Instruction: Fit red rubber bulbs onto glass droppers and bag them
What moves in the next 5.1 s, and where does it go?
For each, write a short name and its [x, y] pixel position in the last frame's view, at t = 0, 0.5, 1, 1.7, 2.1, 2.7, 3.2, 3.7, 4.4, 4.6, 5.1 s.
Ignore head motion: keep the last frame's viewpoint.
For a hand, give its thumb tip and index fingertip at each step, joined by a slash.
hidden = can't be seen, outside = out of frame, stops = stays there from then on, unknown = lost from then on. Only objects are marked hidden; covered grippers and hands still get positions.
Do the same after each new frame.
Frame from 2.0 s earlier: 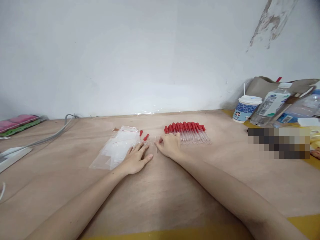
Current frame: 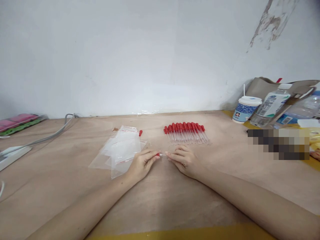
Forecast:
red rubber bulb: [157, 155] [158, 159] [158, 159] [158, 161] [158, 162] [157, 159] [157, 159] [167, 131] hidden hidden hidden
clear glass dropper tube: [167, 155] [169, 157] [169, 158] [169, 160] [169, 161] [170, 158] [169, 159] [173, 141] hidden hidden hidden
clear glass dropper tube: hidden hidden hidden hidden hidden hidden hidden [149, 141] [149, 141] [149, 141] [163, 151]
left hand: [158, 157]/[162, 153] [160, 161]/[164, 161] [161, 161]/[163, 158] [161, 163]/[164, 160] [161, 163]/[165, 160] [162, 161]/[162, 158] [158, 159]/[162, 157] [151, 160]/[149, 145] [152, 159]/[143, 144] [152, 159]/[142, 145] [143, 132]/[139, 133]
right hand: [172, 158]/[165, 156] [175, 155]/[168, 158] [174, 157]/[168, 159] [172, 161]/[165, 161] [166, 159]/[164, 162] [171, 158]/[170, 160] [168, 158]/[169, 161] [174, 137]/[176, 142] [156, 136]/[160, 139] [148, 137]/[151, 140] [169, 154]/[168, 152]

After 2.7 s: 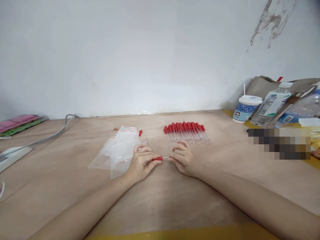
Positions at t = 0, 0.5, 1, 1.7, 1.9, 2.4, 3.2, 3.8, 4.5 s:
red rubber bulb: [157, 159] [157, 159] [166, 131] hidden hidden hidden hidden hidden hidden
clear glass dropper tube: [169, 158] [168, 159] [173, 141] hidden hidden hidden hidden hidden hidden
red rubber bulb: [141, 133] [141, 133] [141, 133] [141, 133] [141, 133] [140, 132] [148, 153] [150, 150] [153, 155]
clear glass dropper tube: hidden hidden [149, 141] [149, 141] [149, 141] [163, 151] [166, 150] [163, 150] [164, 154]
left hand: [161, 161]/[162, 158] [158, 159]/[162, 157] [151, 160]/[148, 145] [152, 159]/[142, 144] [152, 159]/[142, 145] [143, 132]/[139, 133] [152, 153]/[153, 152] [154, 151]/[156, 149] [155, 156]/[158, 153]
right hand: [170, 158]/[170, 160] [168, 158]/[169, 161] [173, 137]/[176, 142] [156, 136]/[160, 139] [148, 137]/[151, 140] [169, 154]/[168, 152] [174, 150]/[171, 150] [172, 151]/[166, 149] [170, 156]/[163, 155]

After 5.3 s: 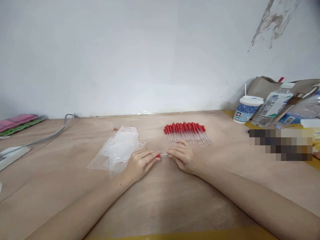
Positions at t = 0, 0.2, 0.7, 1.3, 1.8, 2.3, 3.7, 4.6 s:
red rubber bulb: [156, 156] [157, 158] [157, 161] [167, 137] [166, 132] [165, 131] hidden hidden
clear glass dropper tube: [167, 155] [168, 157] [169, 161] [176, 143] [170, 141] [169, 140] hidden hidden
clear zip bag: [125, 163] [125, 163] [125, 163] [125, 163] [125, 163] [127, 160] [162, 163] [165, 167]
left hand: [158, 160]/[161, 154] [159, 160]/[161, 157] [161, 163]/[163, 160] [150, 156]/[139, 143] [152, 158]/[145, 145] [145, 153]/[139, 156] [154, 163]/[160, 153] [157, 180]/[163, 166]
right hand: [172, 155]/[166, 155] [170, 157]/[167, 158] [168, 160]/[166, 163] [174, 142]/[174, 147] [171, 130]/[175, 135] [171, 148]/[175, 151] [178, 181]/[173, 175] [178, 129]/[178, 131]

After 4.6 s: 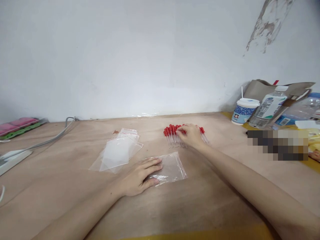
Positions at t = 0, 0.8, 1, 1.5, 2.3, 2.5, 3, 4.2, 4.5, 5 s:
glass dropper with red bulb: [181, 134] [179, 128] [194, 146] [180, 161] [168, 170] stops
glass dropper with red bulb: hidden hidden hidden hidden hidden hidden [184, 135] [186, 153] [176, 163] [168, 167]
left hand: [158, 182]/[164, 167] [156, 181]/[162, 162] [156, 181]/[162, 162] [157, 181]/[161, 163] [158, 173]/[164, 165] [155, 175]/[162, 164] [154, 174]/[156, 172] [155, 176]/[160, 160] [155, 176]/[160, 160] [156, 176]/[163, 164]
right hand: [178, 131]/[178, 133] [181, 116]/[182, 118] [201, 132]/[201, 135] [188, 159]/[188, 157] [179, 169]/[177, 169] [185, 173]/[182, 169] [184, 136]/[182, 137] [194, 146]/[196, 145] [187, 163]/[187, 160] [181, 164]/[178, 164]

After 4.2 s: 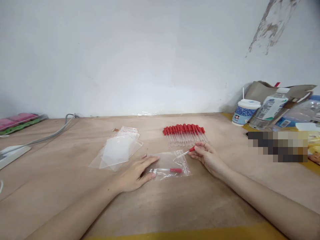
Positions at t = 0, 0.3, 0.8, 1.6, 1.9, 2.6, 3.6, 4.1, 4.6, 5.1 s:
glass dropper with red bulb: [186, 152] [176, 162] [168, 166] [170, 169] stops
glass dropper with red bulb: hidden hidden hidden [182, 132] [190, 132] [180, 160] [169, 167] stops
glass dropper with red bulb: hidden hidden hidden hidden hidden hidden [184, 135] [182, 132] [200, 146] [194, 151]
right hand: [194, 145]/[196, 145] [187, 162]/[187, 160] [181, 163]/[178, 163] [180, 125]/[180, 126] [193, 121]/[193, 122] [186, 159]/[187, 158] [185, 136]/[184, 134] [177, 125]/[178, 126] [208, 133]/[210, 135] [197, 146]/[198, 145]

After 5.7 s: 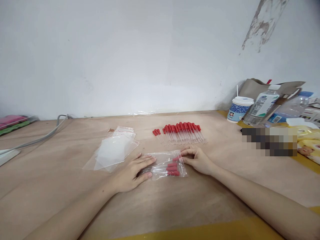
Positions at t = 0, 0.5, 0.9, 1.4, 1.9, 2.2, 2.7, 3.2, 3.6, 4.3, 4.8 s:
clear zip bag: [166, 165] [167, 165] [165, 165] [166, 165] [166, 165] [166, 164] [166, 164] [166, 165] [166, 166] [166, 167] [156, 170]
glass dropper with red bulb: [167, 173] [167, 173] [167, 173] [167, 173] [167, 173] [167, 173] [167, 173] [167, 173] [167, 173] [168, 178] [151, 177]
glass dropper with red bulb: [166, 169] [166, 169] [166, 169] [166, 169] [166, 169] [166, 169] [166, 169] [166, 169] [166, 169] [167, 173] [154, 174]
glass dropper with red bulb: [166, 166] [166, 166] [166, 166] [166, 166] [166, 166] [166, 166] [166, 166] [166, 166] [166, 166] [166, 168] [156, 170]
glass dropper with red bulb: [171, 160] [164, 162] [164, 162] [164, 162] [164, 162] [164, 162] [164, 162] [164, 162] [164, 162] [164, 164] [158, 167]
glass dropper with red bulb: hidden hidden [177, 133] [178, 132] [193, 144] [190, 146] [175, 156] [167, 157] [162, 159] [165, 162] [159, 164]
right hand: [180, 158]/[179, 157] [182, 155]/[180, 157] [174, 132]/[177, 135] [174, 129]/[176, 132] [190, 141]/[198, 133] [192, 141]/[195, 139] [181, 157]/[181, 156] [177, 153]/[178, 155] [176, 158]/[170, 158] [181, 153]/[179, 150] [181, 199]/[164, 167]

